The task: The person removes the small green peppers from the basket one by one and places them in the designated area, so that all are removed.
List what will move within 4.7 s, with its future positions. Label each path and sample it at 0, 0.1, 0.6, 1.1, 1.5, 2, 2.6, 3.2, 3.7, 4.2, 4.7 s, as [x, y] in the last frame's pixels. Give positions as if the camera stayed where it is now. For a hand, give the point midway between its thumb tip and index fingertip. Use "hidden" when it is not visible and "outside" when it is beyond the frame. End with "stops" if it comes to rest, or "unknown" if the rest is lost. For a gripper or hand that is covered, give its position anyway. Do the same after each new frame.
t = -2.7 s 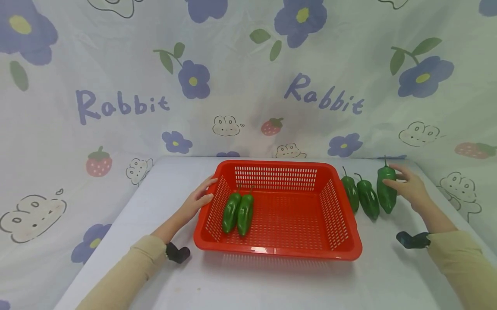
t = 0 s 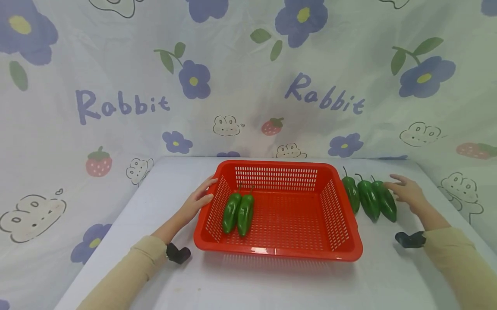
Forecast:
right hand: [384, 178] [384, 176] [382, 163] [370, 155] [356, 148] [337, 144] [310, 147] [284, 159] [268, 170] [257, 179] [248, 189]

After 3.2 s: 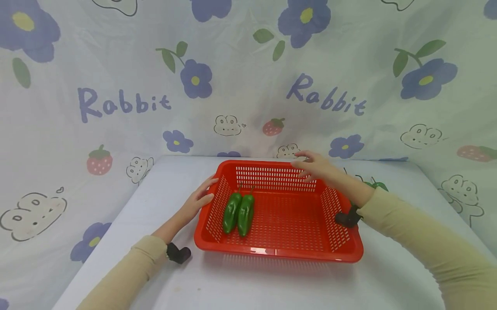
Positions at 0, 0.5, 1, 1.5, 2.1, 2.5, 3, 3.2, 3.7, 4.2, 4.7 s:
right hand: [285, 159] [269, 170] [258, 179] [248, 189] [242, 196] [240, 198] [238, 200] [237, 201] [233, 200] stops

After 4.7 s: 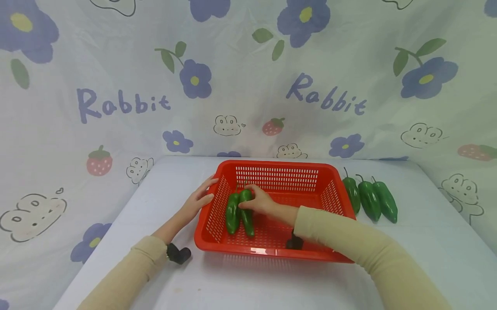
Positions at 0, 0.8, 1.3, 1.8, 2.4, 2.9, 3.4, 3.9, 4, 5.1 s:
green pepper: [246, 213] [250, 203] [257, 194] [265, 187] [278, 177] [294, 174] [318, 172] [358, 174] [363, 176] [409, 198]
right hand: [233, 198] [236, 187] [244, 179] [253, 171] [269, 161] [287, 156] [312, 153] [357, 154] [363, 155] [414, 181]

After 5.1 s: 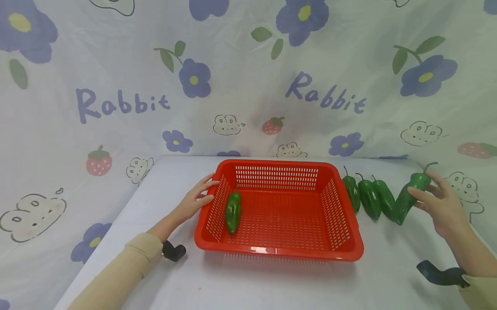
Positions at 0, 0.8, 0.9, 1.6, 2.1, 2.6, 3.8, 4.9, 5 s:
green pepper: [408, 196] [411, 198] [411, 199] [405, 197] [402, 195] [398, 195] [397, 199] [391, 197] [391, 197]
right hand: [414, 180] [416, 183] [416, 184] [401, 179] [394, 179] [389, 180] [386, 184] unknown

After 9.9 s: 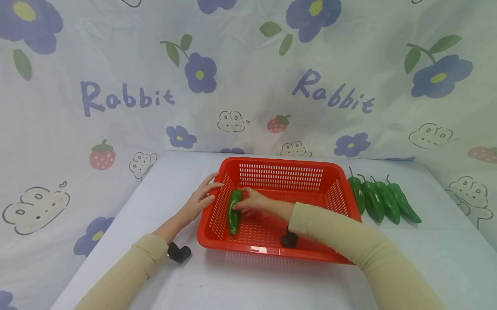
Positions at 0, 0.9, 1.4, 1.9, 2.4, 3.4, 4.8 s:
green pepper: [234, 211] [233, 213] [236, 210] [241, 205] [249, 197] [281, 175] [354, 171]
right hand: [227, 200] [223, 200] [227, 197] [232, 190] [241, 181] [276, 159] [352, 152]

